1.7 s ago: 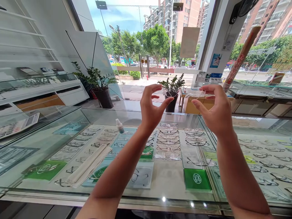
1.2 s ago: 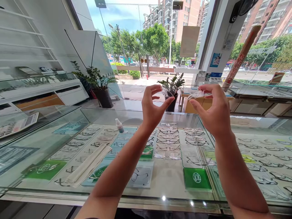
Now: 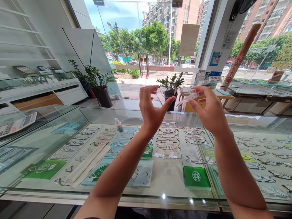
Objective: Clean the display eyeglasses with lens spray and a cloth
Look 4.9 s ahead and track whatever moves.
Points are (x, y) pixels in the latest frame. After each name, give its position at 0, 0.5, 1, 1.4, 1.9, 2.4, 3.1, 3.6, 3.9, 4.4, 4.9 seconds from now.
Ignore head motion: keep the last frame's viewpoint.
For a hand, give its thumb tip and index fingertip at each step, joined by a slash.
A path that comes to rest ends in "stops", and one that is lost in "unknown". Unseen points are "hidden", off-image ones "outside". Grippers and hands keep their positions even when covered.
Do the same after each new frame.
thin-rimmed eyeglasses with tag: (179, 93) (179, 93) (179, 91) (179, 90) (178, 91) (177, 91) (178, 92) (181, 99) (181, 101) (184, 105) (185, 104)
left hand: (174, 98)/(159, 88) (173, 97)/(159, 87) (172, 97)/(158, 87) (174, 99)/(160, 88) (173, 99)/(159, 87) (173, 98)/(159, 86) (173, 99)/(159, 86) (180, 106)/(174, 93) (181, 107)/(175, 94) (180, 109)/(175, 92) (179, 106)/(173, 88)
right hand: (191, 101)/(193, 89) (191, 101)/(194, 88) (191, 99)/(194, 86) (202, 91)/(199, 88) (199, 92)/(197, 89) (200, 92)/(197, 90) (202, 91)/(197, 90) (191, 102)/(188, 102) (189, 103)/(188, 103) (189, 105)/(187, 107) (189, 104)/(188, 103)

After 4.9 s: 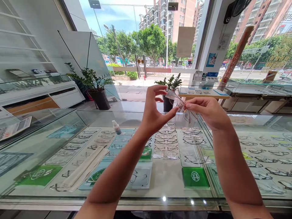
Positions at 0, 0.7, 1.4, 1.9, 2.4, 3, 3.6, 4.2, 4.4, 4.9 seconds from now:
thin-rimmed eyeglasses with tag: (181, 105) (177, 97) hidden hidden hidden hidden (164, 126) (165, 125) (165, 124) (167, 127)
left hand: (175, 107)/(169, 90) (180, 103)/(180, 105) (196, 137)/(195, 138) (193, 145)/(193, 145) (193, 143)/(193, 143) (195, 135)/(192, 135) (164, 126)/(161, 128) (165, 128)/(163, 130) (164, 127)/(162, 129) (167, 130)/(166, 132)
right hand: (185, 105)/(184, 104) (181, 105)/(175, 101) (235, 119)/(237, 130) (228, 119)/(230, 128) (227, 119)/(228, 127) (228, 121)/(227, 129) (169, 130)/(171, 133) (169, 130)/(168, 132) (180, 123)/(178, 123) (172, 129)/(176, 121)

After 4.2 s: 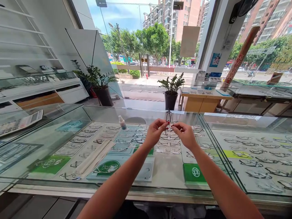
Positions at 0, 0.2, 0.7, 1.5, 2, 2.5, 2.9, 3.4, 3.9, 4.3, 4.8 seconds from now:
thin-rimmed eyeglasses with tag: (168, 122) (168, 121) (170, 123) (162, 119) (167, 124) (172, 124) (180, 119) (183, 118) (187, 117) (179, 122) (170, 126)
small lens spray bottle: (122, 123) (122, 123) (122, 123) (122, 123) (122, 123) (122, 123) (122, 123) (122, 122) (148, 120) (156, 125) (162, 127)
left hand: (169, 124)/(167, 126) (167, 123)/(166, 125) (170, 126)/(169, 128) (163, 119)/(161, 122) (168, 124)/(166, 126) (171, 126)/(172, 128) (138, 114)/(134, 109) (129, 119)/(124, 119) (141, 110)/(152, 122) (154, 115)/(160, 129) (165, 121)/(163, 131)
right hand: (172, 127)/(171, 128) (183, 120)/(181, 120) (175, 125)/(180, 118) (179, 125)/(179, 124) (169, 131)/(170, 124) (169, 130)/(167, 129) (178, 124)/(175, 126) (180, 123)/(178, 124) (186, 120)/(180, 123) (179, 124)/(175, 129) (172, 129)/(168, 135)

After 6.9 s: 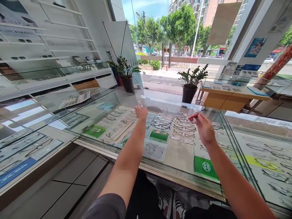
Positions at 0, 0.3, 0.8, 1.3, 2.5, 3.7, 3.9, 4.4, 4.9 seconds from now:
thin-rimmed eyeglasses with tag: (198, 114) (200, 113) (200, 112) (200, 112) (196, 111) (189, 114) (189, 114) (187, 116) (189, 116)
beige cleaning cloth: (123, 131) (123, 131) (124, 133) (122, 127) (189, 113) (188, 115) stops
left hand: (145, 106)/(140, 105) (139, 100)/(137, 96) (131, 128)/(129, 127) (127, 117)/(126, 118) (187, 107)/(182, 108) (190, 114)/(187, 112) (192, 116)/(190, 117) (187, 110)/(186, 118) (191, 118)/(190, 113)
right hand: (198, 115)/(192, 117) (201, 114)/(195, 116) (200, 114)/(194, 116) (200, 113)/(195, 116) (194, 115)/(188, 119) (190, 119)/(186, 124) (189, 119)/(185, 125) (188, 120)/(185, 128) (191, 120)/(189, 125)

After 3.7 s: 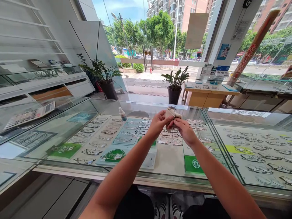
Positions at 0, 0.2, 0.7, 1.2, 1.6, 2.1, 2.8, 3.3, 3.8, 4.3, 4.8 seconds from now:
thin-rimmed eyeglasses with tag: (173, 116) (173, 116) (171, 119) (173, 118) (171, 120) (171, 120) (170, 121) (183, 116) (180, 119) stops
beige cleaning cloth: (171, 117) (171, 118) (169, 119) (171, 118) (170, 121) (170, 118) (169, 122) (174, 126) (174, 130) (171, 129) (173, 128)
left hand: (174, 116)/(171, 114) (175, 118)/(174, 118) (170, 112)/(171, 120) (175, 120)/(174, 115) (168, 112)/(169, 119) (173, 115)/(171, 119) (169, 112)/(169, 120) (173, 114)/(176, 120) (177, 118)/(178, 126) (178, 120)/(178, 124) (181, 124)/(181, 122)
right hand: (174, 120)/(171, 127) (173, 121)/(171, 128) (172, 122)/(171, 130) (175, 121)/(174, 127) (174, 123)/(172, 130) (172, 125)/(170, 131) (171, 125)/(169, 131) (186, 114)/(181, 116) (179, 117)/(174, 115) (178, 117)/(172, 115) (179, 117)/(174, 117)

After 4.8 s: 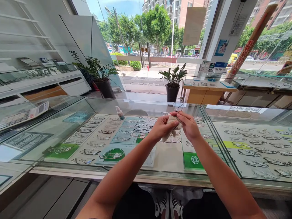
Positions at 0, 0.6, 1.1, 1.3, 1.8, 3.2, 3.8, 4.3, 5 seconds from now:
thin-rimmed eyeglasses with tag: (178, 114) (179, 116) (176, 115) (176, 116) (179, 115) (178, 116) (181, 110) (187, 108) (194, 104)
beige cleaning cloth: (171, 125) (174, 125) (171, 126) (173, 125) (174, 124) (174, 128) (172, 117) (180, 119) (183, 159)
left hand: (179, 122)/(179, 119) (179, 123)/(180, 120) (175, 117)/(177, 118) (174, 116)/(175, 122) (181, 125)/(180, 119) (175, 115)/(179, 120) (171, 112)/(174, 117) (184, 126)/(191, 117) (196, 156)/(196, 153)
right hand: (177, 114)/(173, 114) (179, 112)/(174, 114) (176, 114)/(169, 113) (177, 115)/(171, 113) (179, 113)/(178, 115) (178, 113)/(178, 114) (179, 113)/(178, 115) (185, 112)/(183, 115) (196, 106)/(194, 108)

